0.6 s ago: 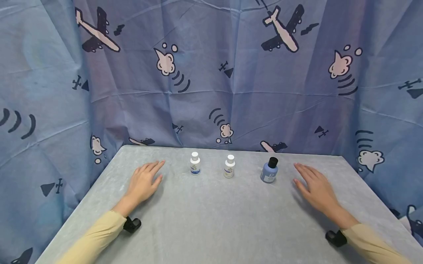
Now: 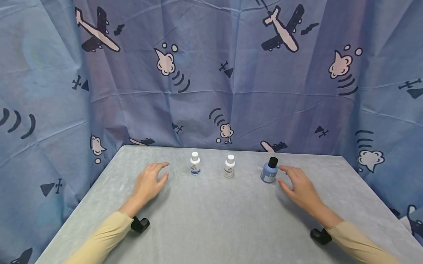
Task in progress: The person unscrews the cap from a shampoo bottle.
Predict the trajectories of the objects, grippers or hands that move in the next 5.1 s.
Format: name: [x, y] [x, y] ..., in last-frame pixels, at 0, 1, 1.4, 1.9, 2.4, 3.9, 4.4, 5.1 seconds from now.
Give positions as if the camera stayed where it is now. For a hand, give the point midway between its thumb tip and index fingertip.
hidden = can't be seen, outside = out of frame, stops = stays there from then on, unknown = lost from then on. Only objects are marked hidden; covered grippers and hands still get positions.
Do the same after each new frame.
left hand: [176, 167] [192, 165] [194, 163] [196, 162] [199, 161] [205, 163] stops
right hand: [285, 173] [251, 169] [238, 167] [225, 166] [218, 161] [210, 158] [208, 155] [207, 156]

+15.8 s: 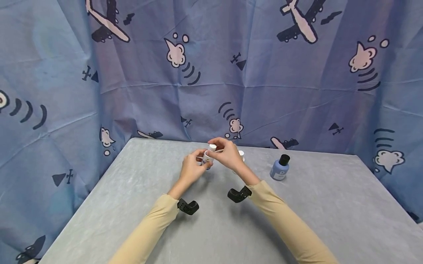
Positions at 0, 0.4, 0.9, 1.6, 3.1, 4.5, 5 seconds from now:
small white bottle with blue label: [208, 159] [208, 160] [205, 162] [205, 161] [198, 159] stops
white screw cap: [212, 147] [212, 148] [212, 150] [213, 150] [210, 154] [208, 165] [208, 166]
left hand: [217, 156] [218, 157] [216, 158] [215, 158] [207, 157] [203, 160] [203, 164]
right hand: [215, 147] [215, 148] [215, 149] [217, 150] [216, 154] [215, 166] [218, 162]

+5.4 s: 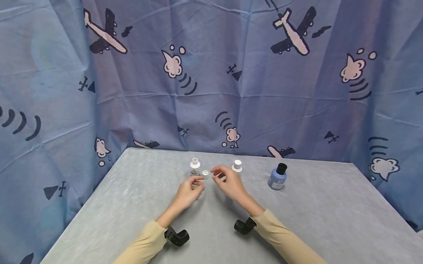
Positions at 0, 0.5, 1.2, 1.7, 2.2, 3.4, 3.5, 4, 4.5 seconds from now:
left hand: [211, 181] [221, 179] [235, 173] [240, 172] [243, 171] [243, 171] [243, 171] [240, 168] [240, 169]
right hand: [219, 174] [233, 172] [252, 168] [255, 167] [255, 168] [249, 164] [248, 163] [245, 162] [243, 162]

